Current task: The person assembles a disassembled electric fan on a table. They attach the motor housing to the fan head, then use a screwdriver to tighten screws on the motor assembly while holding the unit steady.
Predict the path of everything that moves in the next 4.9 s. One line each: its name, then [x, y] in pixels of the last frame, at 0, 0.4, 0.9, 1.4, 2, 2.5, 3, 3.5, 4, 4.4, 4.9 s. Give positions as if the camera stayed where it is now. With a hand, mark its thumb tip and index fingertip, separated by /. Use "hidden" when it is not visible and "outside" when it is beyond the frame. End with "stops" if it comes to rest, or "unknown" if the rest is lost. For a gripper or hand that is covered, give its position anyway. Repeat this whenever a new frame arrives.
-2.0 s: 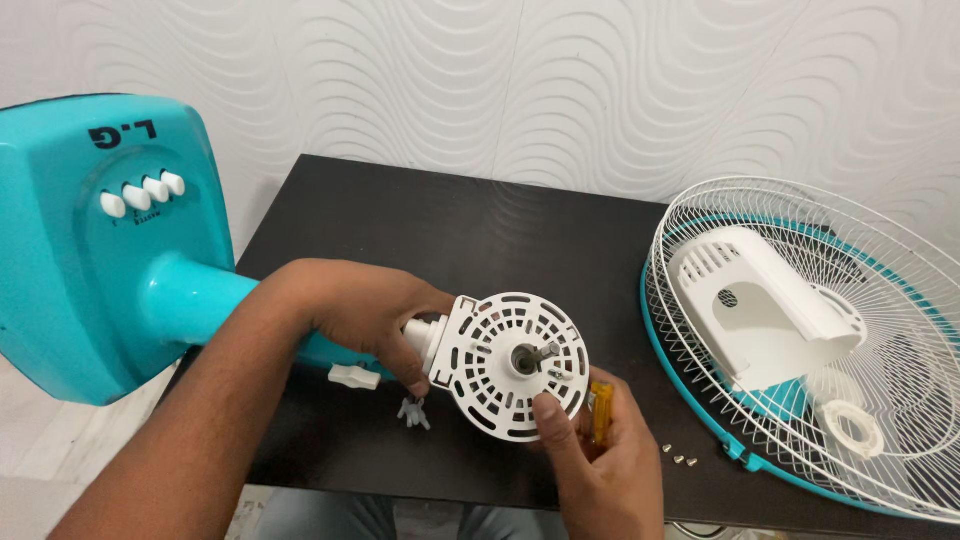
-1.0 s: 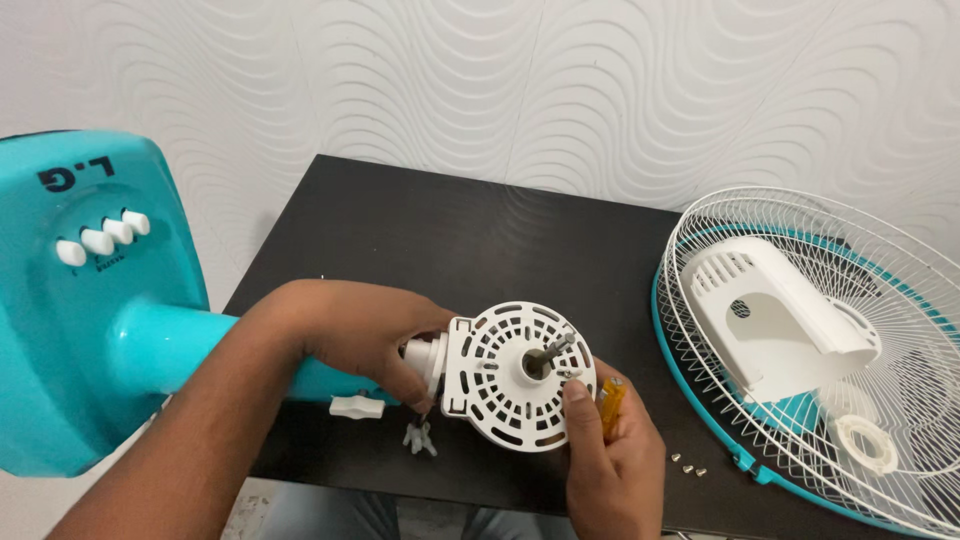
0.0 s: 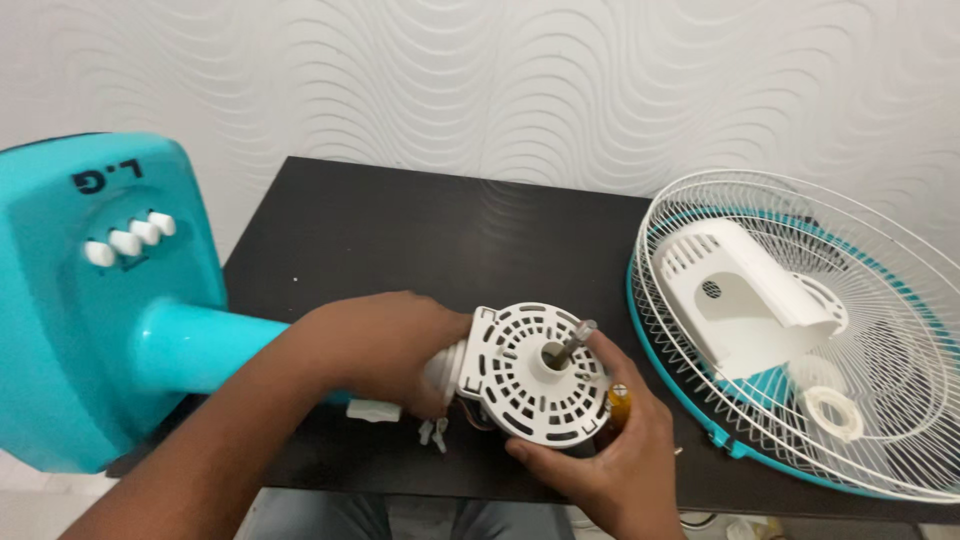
round white slotted motor cover: [537, 374] [538, 369] [539, 376] [541, 382] [532, 389] stops
yellow-handled screwdriver: [617, 409] [619, 399] [620, 412] [624, 418] [613, 427] [606, 426] [629, 396] [632, 379] [639, 379] [637, 381] [642, 389]
left hand: [431, 415]/[472, 351] [476, 442]/[477, 286] [472, 415]/[481, 308] [468, 422]/[480, 312] [468, 439]/[491, 319] [457, 437]/[496, 317] [461, 440]/[498, 312] [462, 442]/[500, 310] [473, 441]/[510, 302] [468, 444]/[499, 305] [471, 439]/[504, 293]
right hand: [521, 443]/[589, 336] [521, 442]/[590, 321] [531, 440]/[592, 336] [537, 448]/[595, 348] [518, 466]/[589, 343] [516, 472]/[588, 344] [596, 364]/[575, 361] [590, 353]/[565, 352] [597, 354]/[571, 352] [590, 356]/[569, 347] [596, 356]/[573, 343]

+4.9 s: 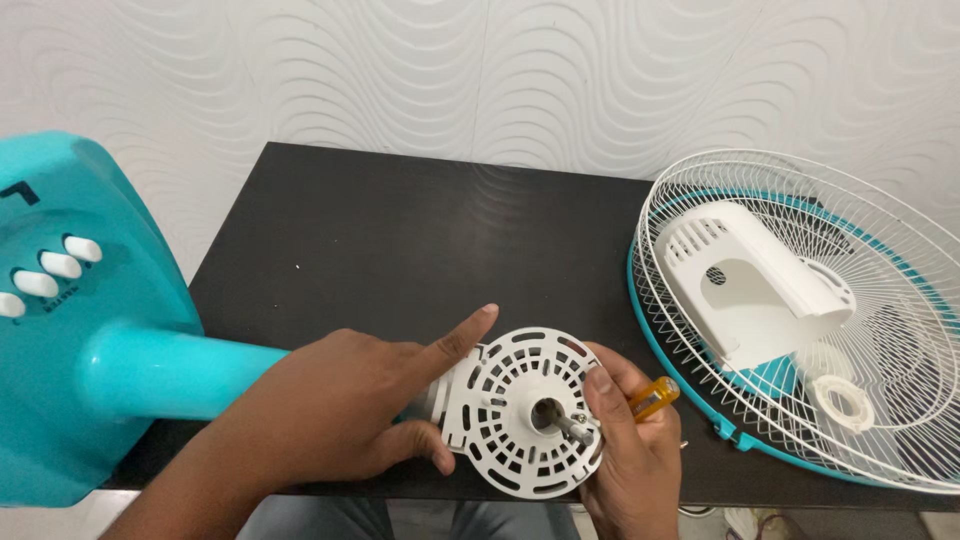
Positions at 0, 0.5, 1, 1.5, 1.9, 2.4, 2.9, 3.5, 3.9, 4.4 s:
yellow-handled screwdriver: [650, 402] [646, 392] [647, 388] [793, 454] [696, 419] [679, 408] [685, 411] [674, 412] [672, 413] [650, 402]
right hand: [598, 367]/[573, 350] [596, 363]/[570, 349] [597, 359]/[570, 350] [745, 397]/[723, 408] [641, 417]/[651, 405] [621, 402]/[633, 401] [620, 393]/[642, 400] [611, 398]/[637, 402] [611, 398]/[632, 399] [613, 412]/[645, 342]

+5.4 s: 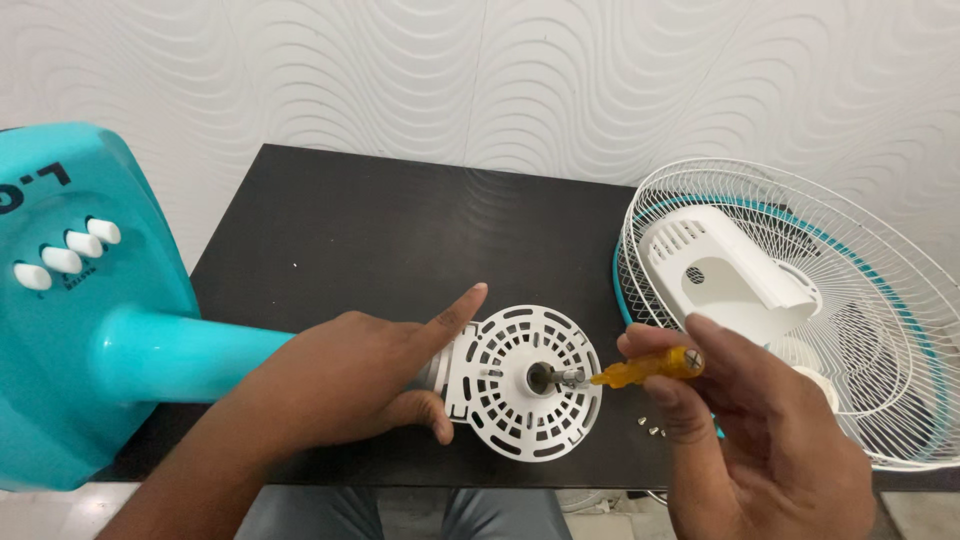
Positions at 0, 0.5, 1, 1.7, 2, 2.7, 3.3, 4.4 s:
yellow-handled screwdriver: [633, 369] [636, 360] [625, 356] [644, 359] [630, 359] [639, 354] [644, 353] [631, 348]
left hand: [470, 441]/[487, 278] [457, 433]/[477, 280] [467, 435]/[480, 283] [473, 426]/[487, 297] [466, 428]/[487, 296] [466, 426]/[493, 295] [462, 430]/[493, 295] [457, 422]/[491, 291]
right hand: [666, 374]/[679, 326] [676, 358]/[680, 317] [651, 360]/[672, 317] [624, 360]/[680, 316] [646, 361]/[663, 316] [637, 354]/[683, 296] [662, 355]/[697, 296] [641, 363]/[679, 300]

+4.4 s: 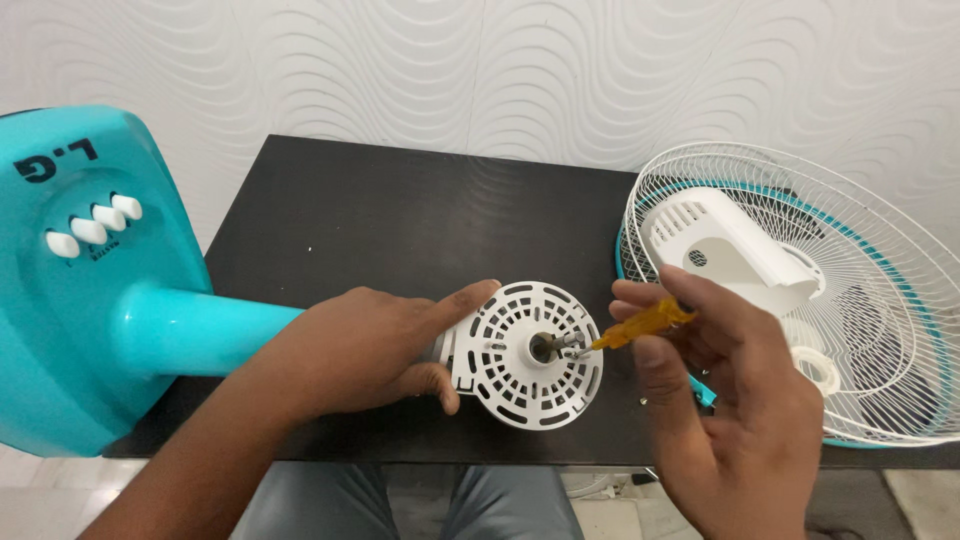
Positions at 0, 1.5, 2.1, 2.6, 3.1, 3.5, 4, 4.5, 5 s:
round white slotted motor cover: [530, 354] [533, 365] [530, 362] [530, 365] [528, 364] [531, 368] [542, 380] [534, 372] [538, 365]
yellow-handled screwdriver: [630, 328] [615, 384] [665, 373] [628, 363] [632, 360] [639, 369] [652, 375] [633, 394] [639, 379]
left hand: [461, 406]/[493, 279] [465, 418]/[498, 284] [464, 416]/[499, 283] [463, 418]/[499, 284] [464, 416]/[497, 282] [468, 421]/[491, 285] [458, 415]/[477, 295] [461, 428]/[471, 303] [467, 441]/[480, 268]
right hand: [639, 343]/[677, 281] [578, 381]/[593, 360] [621, 353]/[628, 335] [604, 338]/[608, 395] [598, 340]/[563, 353] [614, 336]/[582, 342] [613, 349]/[583, 378] [610, 356]/[583, 415] [608, 348]/[586, 405]

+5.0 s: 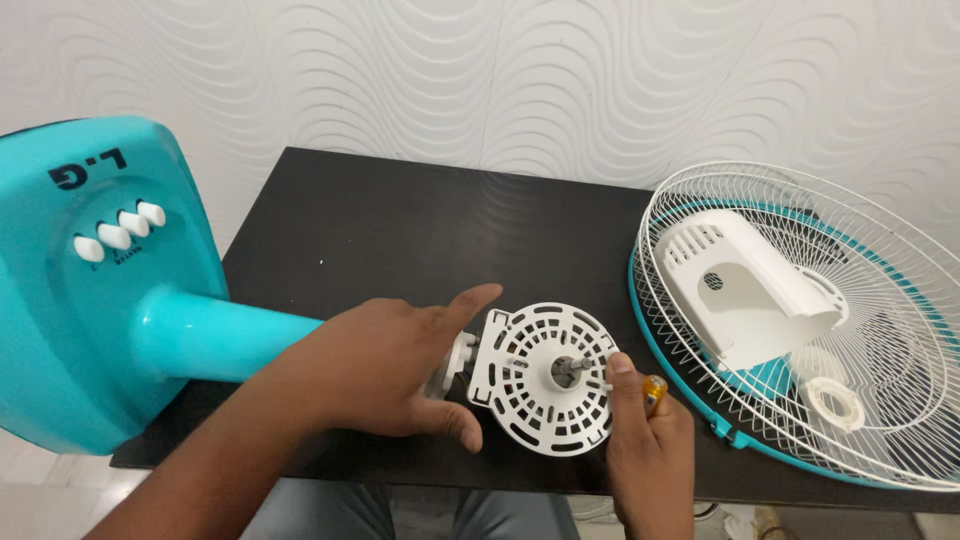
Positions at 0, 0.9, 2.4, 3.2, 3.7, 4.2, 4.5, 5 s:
teal fan body with motor: [225, 341] [225, 342] [226, 337] [226, 329] [231, 327] stops
round white slotted motor cover: [549, 378] [545, 386] [540, 384] [535, 385] [540, 378] [535, 378] [529, 382] [529, 387]
yellow-handled screwdriver: [651, 395] [649, 396] [678, 408] [654, 415] [679, 435] [653, 437] [644, 425] [627, 428]
small metal screw: hidden hidden hidden [581, 386] [622, 393] [589, 390] [578, 387] [573, 396]
left hand: [478, 453]/[494, 281] [489, 444]/[504, 310] [483, 435]/[503, 311] [475, 426]/[497, 307] [477, 424]/[490, 302] [469, 425]/[485, 307] stops
right hand: [620, 363]/[597, 420] [619, 361]/[591, 416] [615, 373]/[615, 362] [593, 403]/[597, 387] [628, 394]/[628, 389] [596, 390]/[602, 389] [584, 397]/[590, 386] [578, 416]/[585, 399]

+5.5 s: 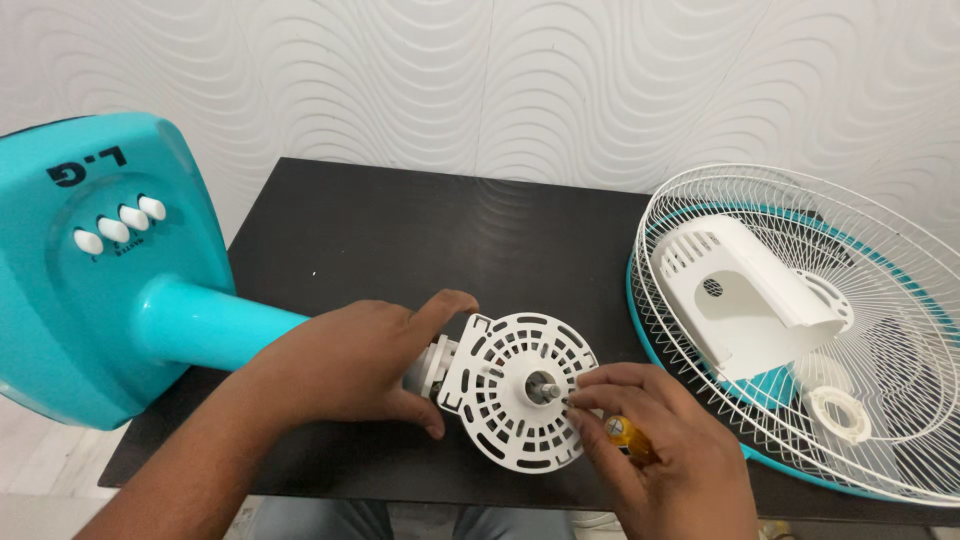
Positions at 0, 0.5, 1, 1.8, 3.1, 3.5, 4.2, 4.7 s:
teal fan body with motor: [222, 328] [221, 329] [220, 328] [220, 330] [218, 330] [219, 331] [212, 346] [208, 345]
yellow-handled screwdriver: [627, 438] [641, 425] [638, 438] [656, 441] [645, 423] [636, 421] [649, 430] [641, 440]
left hand: [444, 437]/[476, 301] [448, 440]/[495, 292] [444, 449]/[498, 308] [444, 444]/[484, 313] [445, 459]/[489, 326] [445, 440]/[479, 315] [446, 462]/[458, 343] [446, 463]/[466, 343]

